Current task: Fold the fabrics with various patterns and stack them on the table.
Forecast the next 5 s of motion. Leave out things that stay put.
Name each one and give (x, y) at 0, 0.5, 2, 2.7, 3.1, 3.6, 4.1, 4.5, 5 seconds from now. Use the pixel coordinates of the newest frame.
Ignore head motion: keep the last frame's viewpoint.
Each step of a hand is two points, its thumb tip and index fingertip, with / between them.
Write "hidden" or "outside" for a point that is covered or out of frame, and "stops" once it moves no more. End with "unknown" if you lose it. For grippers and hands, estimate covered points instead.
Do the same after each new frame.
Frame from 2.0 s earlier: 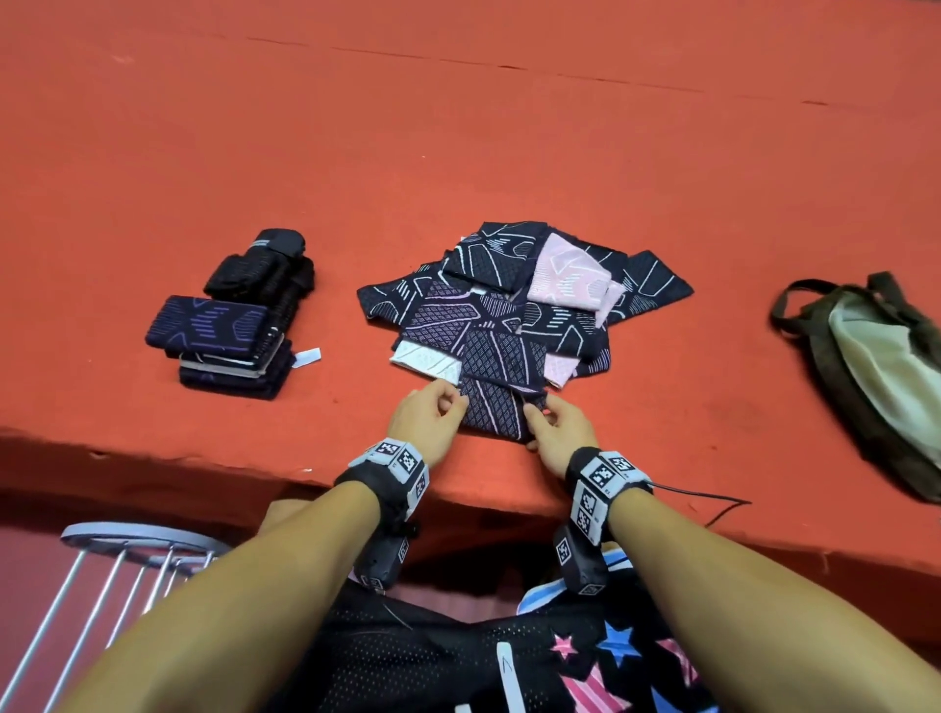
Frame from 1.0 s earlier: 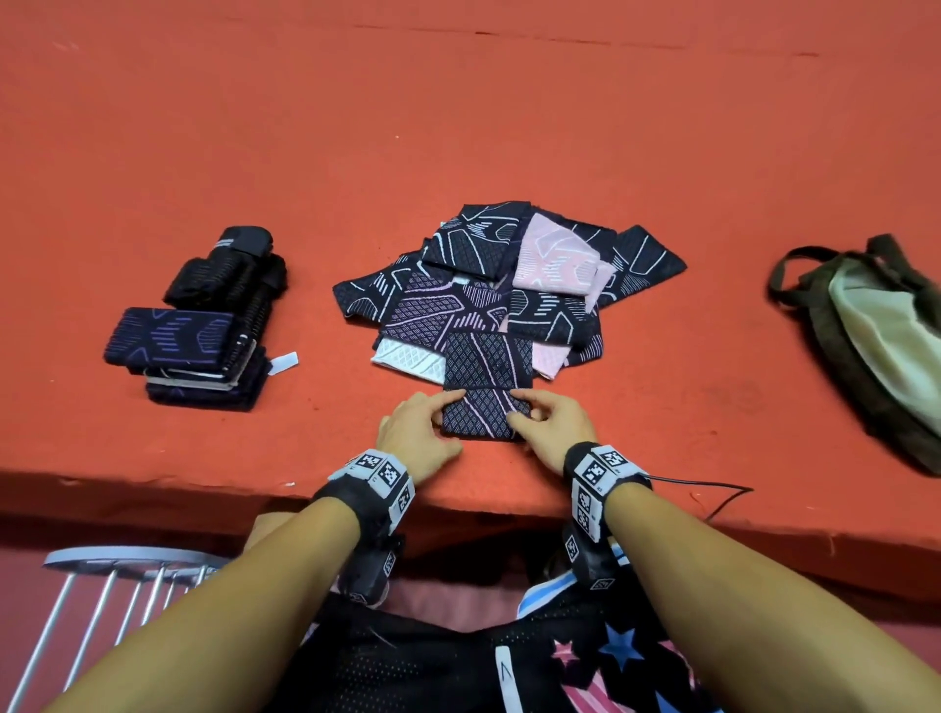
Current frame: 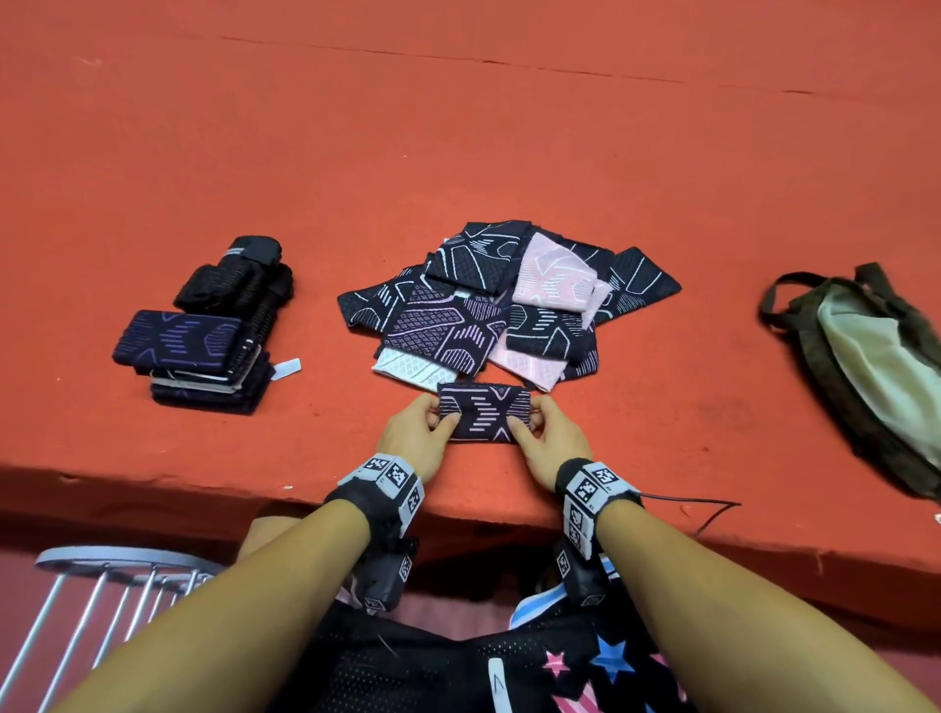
purple patterned fabric sleeve: (484, 412) (484, 412) (319, 334) (318, 343) stops
purple patterned fabric sleeve: (448, 325) (448, 325) (448, 325) (454, 317) (464, 345) (465, 343) (477, 401) stops
left hand: (456, 411)/(450, 416) (458, 409)/(445, 410) (333, 345)/(332, 327) (423, 333)/(415, 317) (417, 348)/(420, 346) (459, 288)/(450, 291) (468, 396)/(434, 341) (432, 435)/(464, 420) (443, 431)/(449, 417)
right hand: (511, 417)/(520, 409) (506, 413)/(525, 422) (363, 348)/(349, 332) (468, 356)/(476, 338) (478, 355)/(507, 334) (484, 363)/(503, 358) (503, 374)/(518, 360) (504, 422)/(508, 420) (515, 410)/(503, 418)

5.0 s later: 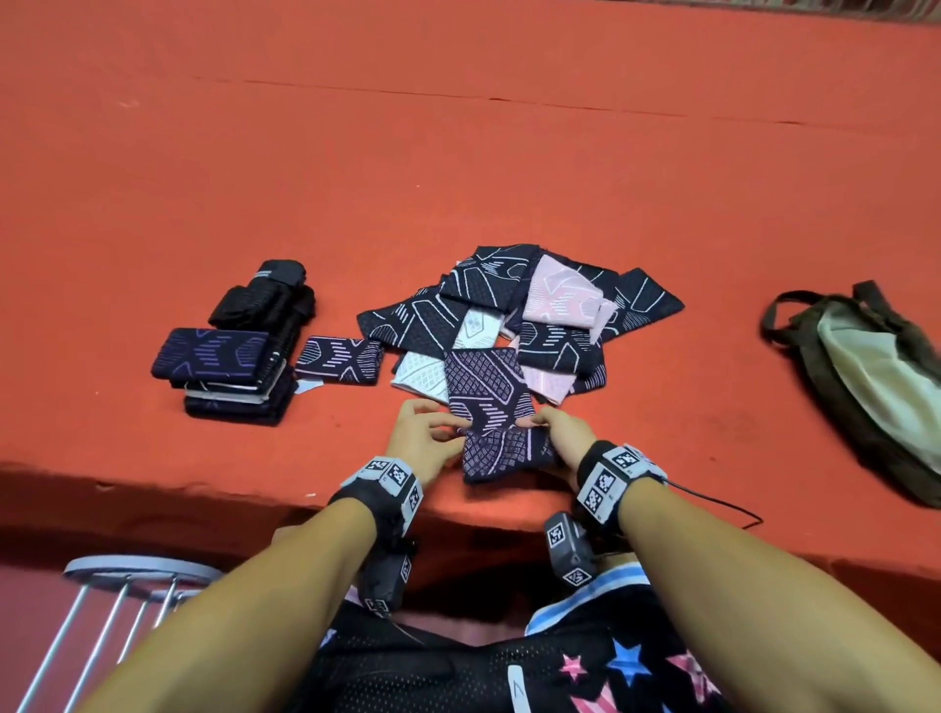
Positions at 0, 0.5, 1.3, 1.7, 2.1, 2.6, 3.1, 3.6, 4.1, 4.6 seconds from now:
purple patterned fabric sleeve: (494, 413) (487, 410) (484, 405) (485, 412) (485, 411) (484, 408) (485, 417) (481, 419) (482, 417) (382, 346)
left hand: (458, 442)/(464, 428) (456, 438)/(462, 419) (456, 417)/(439, 437) (454, 437)/(435, 435) (454, 436)/(464, 424) (454, 445)/(458, 420) (454, 449)/(450, 436) (445, 411)/(434, 430) (462, 423)/(442, 430) (346, 344)/(338, 344)
right hand: (527, 421)/(516, 429) (531, 437)/(517, 423) (521, 424)/(519, 436) (521, 429)/(527, 438) (517, 428)/(516, 426) (511, 447)/(518, 421) (503, 448)/(515, 435) (512, 431)/(517, 418) (508, 421)/(522, 425) (411, 361)/(412, 348)

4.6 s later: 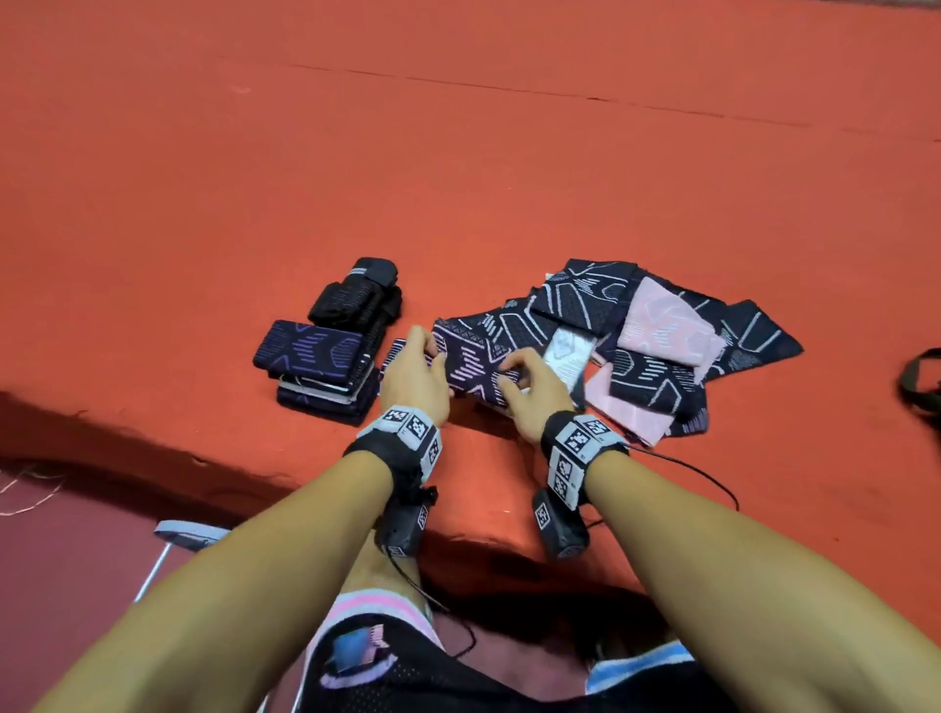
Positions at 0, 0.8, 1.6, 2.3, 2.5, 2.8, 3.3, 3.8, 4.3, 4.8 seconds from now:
purple patterned fabric sleeve: (473, 363) (422, 353) stops
black fabric sleeve with white lines: (500, 326) (490, 324) (541, 345) (596, 408) (597, 409) (598, 412) (596, 406) (581, 428) stops
left hand: (437, 356)/(430, 357) (439, 364)/(439, 349) (519, 351)/(502, 342) (541, 416)/(556, 415) (549, 435)/(556, 423) (536, 450)/(561, 430) (556, 441)/(548, 449) (543, 440)/(533, 461) (544, 461)/(546, 456) (540, 483)/(553, 440)
right hand: (500, 380)/(504, 369) (484, 364)/(479, 330) (582, 322)/(576, 340) (615, 440)/(619, 438) (635, 448)/(616, 439) (643, 482)/(622, 443) (622, 456)/(620, 452) (617, 462)/(616, 464) (621, 467)/(621, 459) (598, 489)/(607, 444)

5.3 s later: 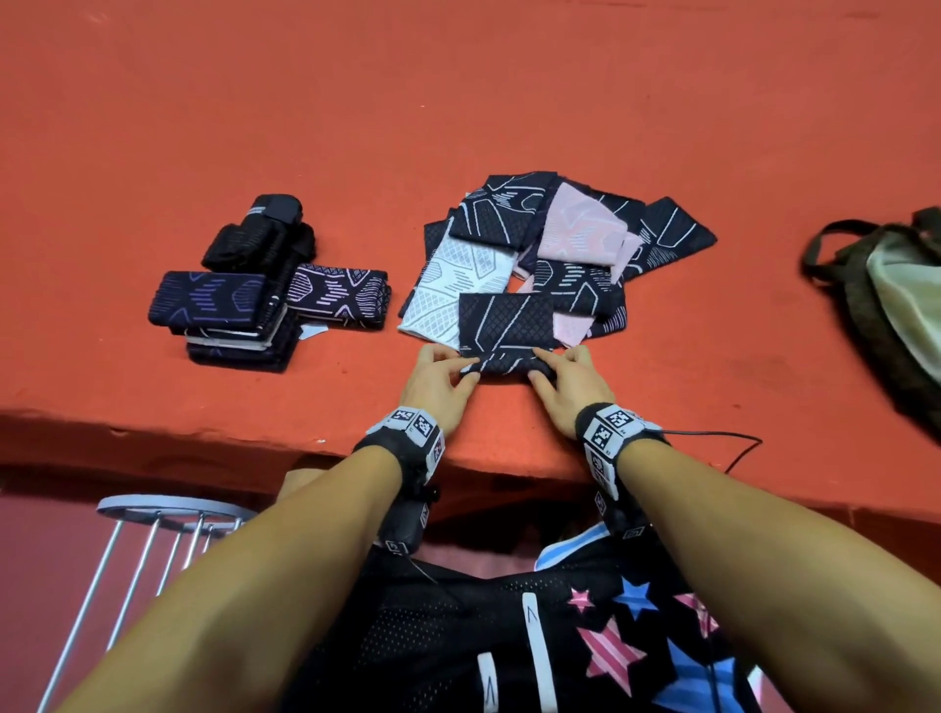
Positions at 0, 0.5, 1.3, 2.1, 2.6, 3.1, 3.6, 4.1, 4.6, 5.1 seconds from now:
black fabric sleeve with white lines: (506, 335) (501, 363) (501, 364) (400, 281) (338, 280) (344, 287) (331, 285) stops
white patterned fabric sleeve: (451, 285) (451, 285) (451, 285) (451, 285) (451, 285) (451, 285) (425, 247) (457, 268) (521, 342) (497, 356)
left hand: (475, 372)/(474, 361) (487, 377)/(471, 377) (473, 357)/(453, 364) (364, 266)/(349, 274) (295, 278)/(311, 263) (328, 291)/(321, 274) (415, 284)/(420, 267) (419, 319)/(429, 303) (481, 366)/(485, 373) (457, 384)/(468, 372)
right hand: (533, 372)/(538, 347) (533, 373)/(532, 364) (535, 359)/(543, 355) (432, 286)/(459, 276) (361, 289)/(367, 284) (361, 295)/(364, 286) (466, 303)/(465, 292) (484, 320)/(489, 307) (551, 362)/(533, 365) (531, 387)/(526, 371)

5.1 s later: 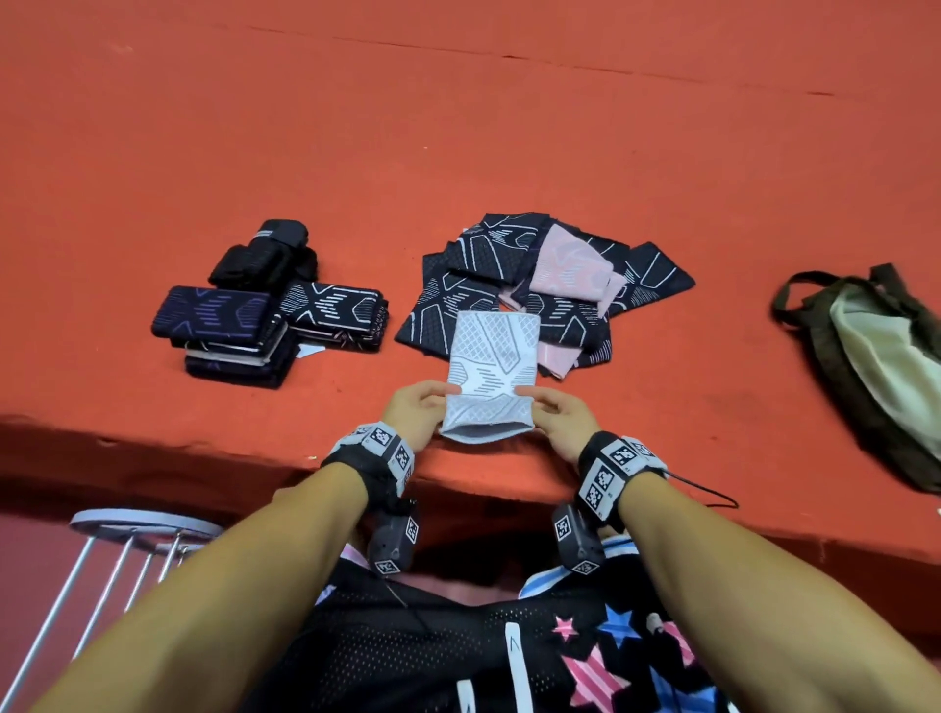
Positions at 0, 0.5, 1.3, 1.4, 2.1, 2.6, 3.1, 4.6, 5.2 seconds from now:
white patterned fabric sleeve: (491, 376) (493, 372) (492, 374) (492, 374) (492, 367) (488, 384) (489, 389) (343, 271) (345, 296)
left hand: (448, 407)/(460, 396) (453, 406)/(456, 397) (455, 386)/(450, 404) (454, 388)/(449, 404) (457, 424)/(464, 380) (447, 384)/(449, 391) (454, 388)/(451, 392) (293, 252)/(292, 250) (325, 286)/(320, 284)
right hand: (520, 413)/(515, 397) (521, 415)/(514, 405) (531, 405)/(536, 392) (531, 402)/(524, 389) (517, 404)/(514, 400) (516, 413)/(515, 405) (525, 394)/(527, 397) (364, 289)/(365, 279) (363, 306)/(363, 296)

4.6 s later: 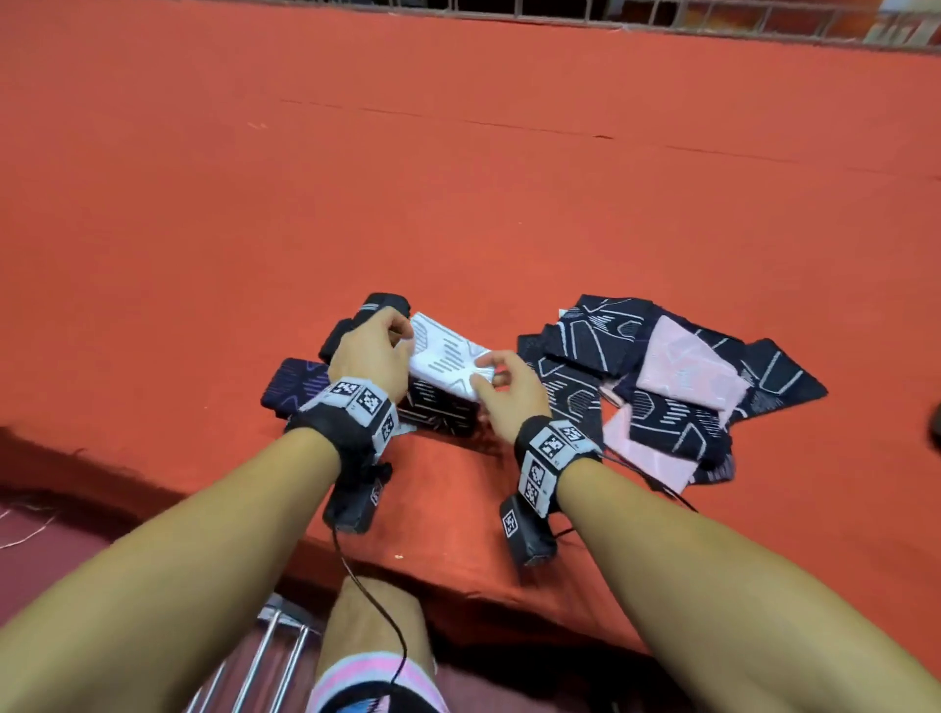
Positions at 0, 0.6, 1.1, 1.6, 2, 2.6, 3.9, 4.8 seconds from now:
white patterned fabric sleeve: (448, 357) (442, 376) (419, 365) (430, 373) stops
black fabric sleeve with white lines: (568, 397) (568, 397) (568, 397) (566, 402) (565, 416) (586, 482) stops
left hand: (406, 339)/(406, 338) (428, 369)/(421, 365) (469, 358)/(471, 348) (539, 394)/(544, 383) (539, 399)/(546, 403) (528, 483)/(561, 480) (549, 500)/(527, 509) (546, 510)/(545, 491)
right hand: (470, 379)/(472, 369) (460, 390)/(460, 379) (503, 370)/(502, 357) (582, 401)/(587, 389) (573, 426)/(575, 408) (612, 489)/(608, 492) (614, 503)/(628, 498) (612, 503)/(607, 522)

